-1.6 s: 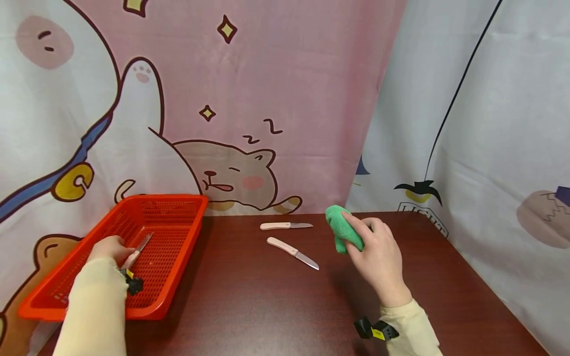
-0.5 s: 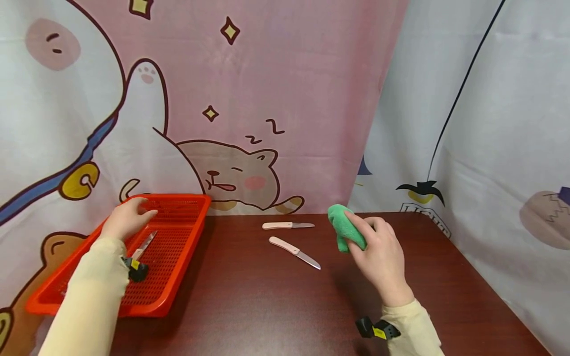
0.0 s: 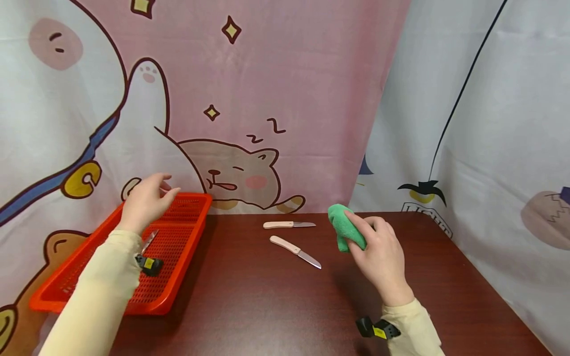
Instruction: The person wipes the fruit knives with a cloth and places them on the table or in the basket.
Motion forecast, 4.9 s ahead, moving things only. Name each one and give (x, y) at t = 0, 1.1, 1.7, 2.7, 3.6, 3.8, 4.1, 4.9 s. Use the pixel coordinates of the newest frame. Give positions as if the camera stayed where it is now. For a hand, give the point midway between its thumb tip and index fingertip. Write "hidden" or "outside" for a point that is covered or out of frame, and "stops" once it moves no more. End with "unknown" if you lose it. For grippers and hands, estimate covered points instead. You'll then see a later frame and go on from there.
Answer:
fruit knife with pale handle: (297, 250) (297, 250) (297, 251) (297, 251) (295, 252) (294, 251) (295, 250) (297, 227)
left hand: (181, 184) (294, 232) (303, 242) (299, 254) (299, 252) (298, 251) (299, 251) (301, 232)

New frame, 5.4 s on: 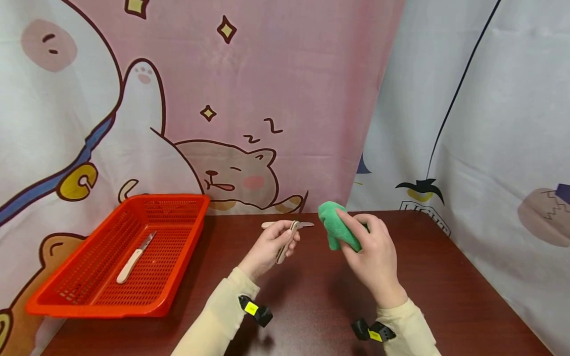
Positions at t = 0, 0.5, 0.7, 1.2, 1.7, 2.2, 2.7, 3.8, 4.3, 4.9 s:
green cloth: (337, 225) (322, 233) (316, 238) (316, 238) (324, 232) (332, 228) (339, 224) (310, 243) (310, 244) (316, 239)
fruit knife with pale handle: (294, 228) (296, 243) (295, 246) (294, 252) (298, 253) (301, 254) (299, 254) (287, 256) (288, 258) (293, 255)
left hand: (304, 232) (305, 243) (304, 247) (304, 253) (308, 258) (310, 260) (309, 259) (299, 251) (301, 253) (303, 255)
right hand: (346, 226) (331, 235) (324, 239) (321, 242) (329, 236) (340, 231) (348, 225) (316, 246) (315, 247) (322, 243)

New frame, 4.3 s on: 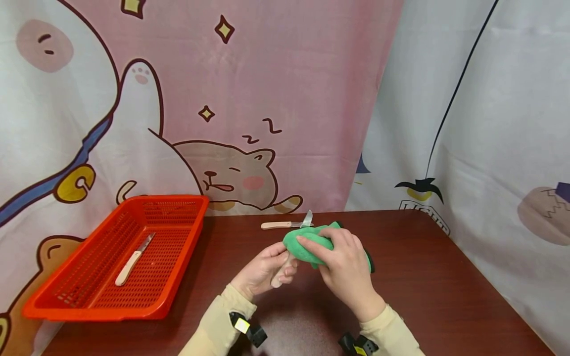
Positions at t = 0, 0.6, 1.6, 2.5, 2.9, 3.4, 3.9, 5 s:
green cloth: (310, 244) (316, 239) (339, 226) (329, 230) (314, 240) (309, 245) (311, 245) (337, 226)
fruit knife with pale handle: (288, 259) (293, 255) (298, 255) (289, 247) (288, 249) (285, 256) (288, 257) (296, 256)
right hand: (315, 248) (322, 243) (349, 227) (338, 233) (322, 244) (315, 248) (316, 247) (348, 228)

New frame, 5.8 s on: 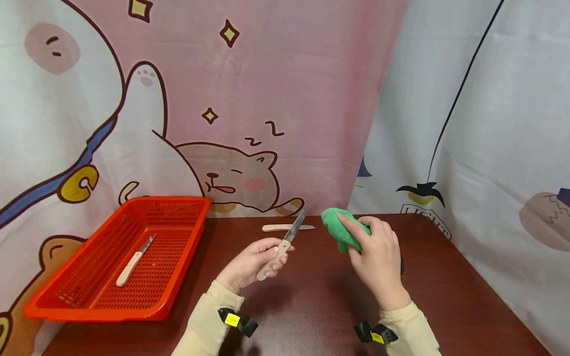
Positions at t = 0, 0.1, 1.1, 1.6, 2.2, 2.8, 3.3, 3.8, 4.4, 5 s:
green cloth: (341, 228) (341, 228) (331, 232) (314, 244) (317, 247) (332, 236) (341, 231) (335, 232) (310, 249) (307, 252)
right hand: (353, 229) (353, 229) (344, 234) (323, 246) (320, 249) (338, 239) (349, 233) (345, 235) (317, 251) (313, 254)

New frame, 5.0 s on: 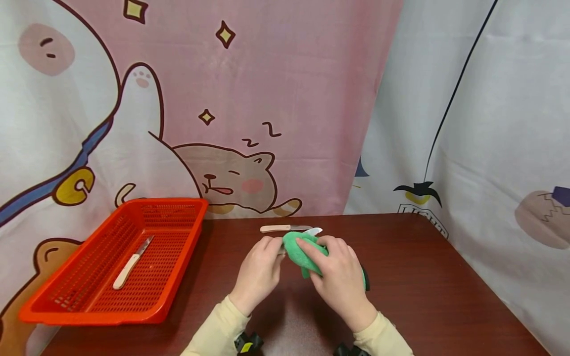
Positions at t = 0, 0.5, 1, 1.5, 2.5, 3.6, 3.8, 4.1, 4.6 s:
green cloth: (305, 252) (312, 246) (323, 238) (331, 234) (316, 242) (305, 252) (306, 252) (312, 247) (323, 238)
right hand: (311, 254) (319, 248) (330, 241) (339, 237) (326, 243) (313, 252) (314, 251) (320, 247) (332, 241)

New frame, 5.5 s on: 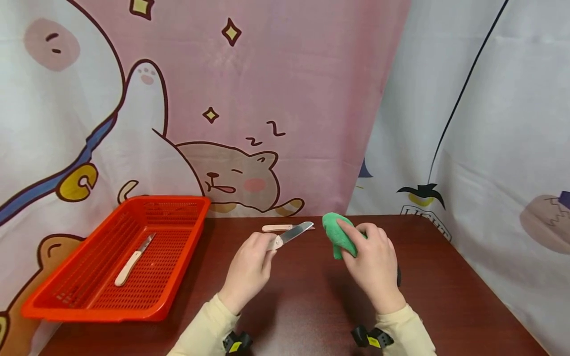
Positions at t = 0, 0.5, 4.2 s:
fruit knife with pale handle: (280, 240) (251, 225) hidden
left hand: (281, 248) (251, 233) unknown

